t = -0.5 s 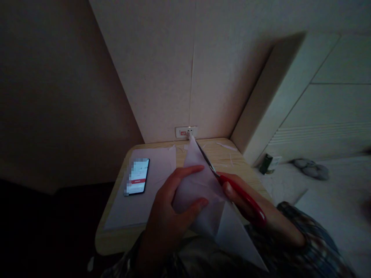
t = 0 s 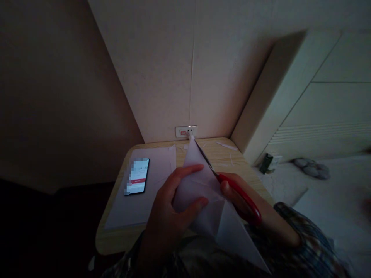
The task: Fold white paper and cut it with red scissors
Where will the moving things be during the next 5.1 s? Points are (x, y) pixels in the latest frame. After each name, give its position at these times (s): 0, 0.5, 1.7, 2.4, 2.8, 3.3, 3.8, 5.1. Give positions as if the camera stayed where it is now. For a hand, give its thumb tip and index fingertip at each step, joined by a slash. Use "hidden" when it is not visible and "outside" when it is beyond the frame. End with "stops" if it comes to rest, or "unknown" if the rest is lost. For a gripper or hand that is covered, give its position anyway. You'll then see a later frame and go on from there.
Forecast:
folded white paper: (212, 198) (212, 200) (211, 199) (197, 193) (175, 181) (146, 173) (169, 178) (192, 181)
red-handled scissors: (224, 180) (221, 177) (217, 175) (217, 176) (224, 179) (215, 185) (213, 186) hidden
left hand: (203, 196)/(200, 169) (207, 199)/(193, 158) (204, 197)/(193, 160) (192, 190)/(181, 157) (171, 177)/(162, 158) (141, 169)/(130, 158) (166, 174)/(163, 162) (182, 183)/(183, 171)
right hand: (215, 181)/(211, 201) (214, 177)/(206, 194) (211, 176)/(210, 198) (210, 176)/(218, 185) (226, 184)/(226, 180) (218, 190)/(217, 185) (218, 192)/(216, 188) (202, 175)/(204, 183)

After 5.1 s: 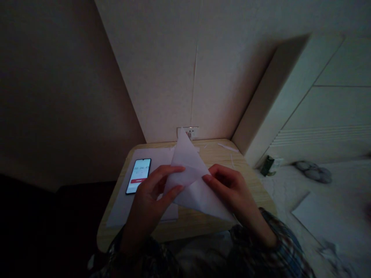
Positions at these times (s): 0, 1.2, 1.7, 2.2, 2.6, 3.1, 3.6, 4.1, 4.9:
folded white paper: (192, 181) (197, 180) (194, 173) (201, 180) (202, 177) (201, 172) (201, 179) (201, 177) (193, 178)
left hand: (183, 183)/(184, 172) (169, 172)/(175, 169) (167, 169)/(159, 170) (176, 176)/(177, 168) (181, 180)/(179, 165) (181, 184)/(178, 162) (181, 183)/(177, 161) (179, 176)/(177, 162) (182, 173)/(173, 154)
right hand: (202, 175)/(204, 184) (207, 175)/(212, 181) (211, 171)/(216, 182) (217, 174)/(220, 186) (220, 170)/(220, 180) (219, 174)/(216, 180) (222, 168)/(220, 176) (218, 167)/(216, 167) (210, 171)/(208, 160)

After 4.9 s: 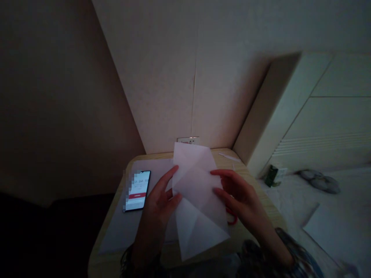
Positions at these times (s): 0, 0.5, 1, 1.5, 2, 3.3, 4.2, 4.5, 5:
folded white paper: (196, 197) (197, 199) (209, 209) (212, 220) (199, 195) (202, 206) (202, 211) (203, 211) (203, 208)
left hand: (184, 192)/(174, 169) (181, 184)/(169, 164) (185, 191)/(184, 190) (196, 204)/(194, 192) (184, 187)/(181, 190) (201, 206)/(192, 198) (184, 191)/(184, 188) (180, 189)/(178, 189) (193, 194)/(189, 182)
right hand: (213, 188)/(211, 175) (215, 183)/(213, 174) (220, 187)/(220, 185) (216, 188)/(206, 194) (234, 183)/(222, 179) (215, 191)/(222, 208) (218, 188)/(227, 206) (218, 189)/(227, 208) (218, 185)/(217, 194)

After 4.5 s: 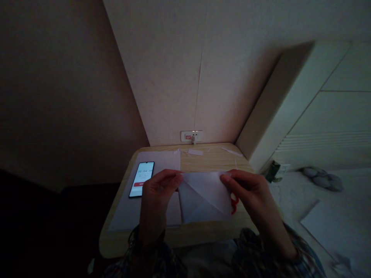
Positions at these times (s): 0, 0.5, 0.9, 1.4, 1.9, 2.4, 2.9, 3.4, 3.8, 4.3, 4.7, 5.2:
folded white paper: (205, 196) (206, 194) (207, 191) (206, 189) (189, 186) (186, 176) (187, 170) (189, 169) (190, 169) (191, 168) (185, 176) (184, 174)
left hand: (184, 176)/(182, 175) (196, 181)/(193, 170) (192, 178)/(191, 178) (194, 181)/(194, 179) (178, 181)/(177, 185) (177, 170)/(177, 171) (180, 170)/(180, 169) (179, 170)/(178, 175) (178, 171)/(178, 175) (180, 170)/(178, 171) (174, 170)/(172, 173) (175, 165)/(172, 171)
right hand: (221, 177)/(228, 194) (220, 174)/(219, 182) (223, 174)/(221, 181) (223, 170)/(221, 181) (203, 172)/(209, 187) (195, 172)/(199, 182) (195, 166)/(197, 175) (199, 165)/(201, 173) (200, 165)/(201, 174) (200, 165)/(199, 170) (194, 169)/(196, 178) (194, 169)/(198, 179)

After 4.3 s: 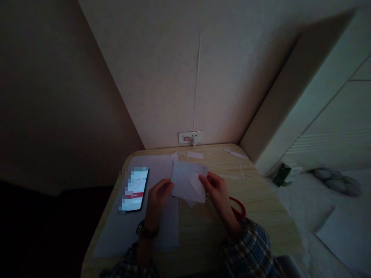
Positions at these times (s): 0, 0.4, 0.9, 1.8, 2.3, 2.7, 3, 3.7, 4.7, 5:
folded white paper: (188, 181) (181, 190) (181, 188) (183, 186) (188, 178) (184, 180) (180, 194) (185, 216) (164, 199) (165, 199)
red-handled scissors: (235, 205) (235, 205) (235, 205) (235, 205) (235, 205) (235, 205) (235, 205) (235, 205) (222, 206) (222, 207)
left hand: (175, 185)/(173, 185) (169, 183)/(166, 185) (169, 177)/(166, 184) (167, 175)/(167, 177) (172, 177)/(172, 179) (169, 176)/(169, 176) (164, 178)/(167, 177) (163, 189)/(166, 184) (153, 187)/(151, 178) (160, 193)/(149, 177)
right hand: (200, 177)/(198, 183) (192, 182)/(195, 194) (192, 182)/(197, 195) (194, 180)/(198, 191) (198, 174)/(199, 182) (194, 177)/(194, 184) (197, 181)/(194, 175) (196, 181)/(197, 189) (226, 210)/(227, 210) (219, 219)/(219, 206)

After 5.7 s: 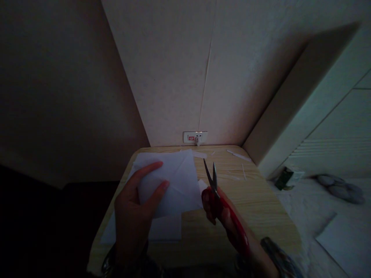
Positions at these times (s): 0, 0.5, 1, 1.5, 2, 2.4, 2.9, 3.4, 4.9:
folded white paper: (172, 185) (175, 186) (175, 187) (175, 187) (176, 187) (177, 188) (177, 190) (177, 191) (186, 195)
red-handled scissors: (216, 197) (210, 201) (210, 200) (210, 201) (212, 199) (213, 196) (214, 195) hidden (232, 219)
left hand: (168, 177)/(159, 166) (171, 180)/(161, 166) (172, 180)/(162, 166) (172, 179)/(161, 166) (174, 180)/(164, 167) (174, 182)/(164, 168) (175, 183)/(165, 169) (175, 184)/(166, 170) (183, 192)/(181, 173)
right hand: (224, 210)/(205, 206) (208, 209)/(201, 208) (207, 209)/(201, 208) (204, 207)/(203, 209) (208, 203)/(204, 206) (205, 200)/(205, 207) (204, 197)/(207, 204) unknown

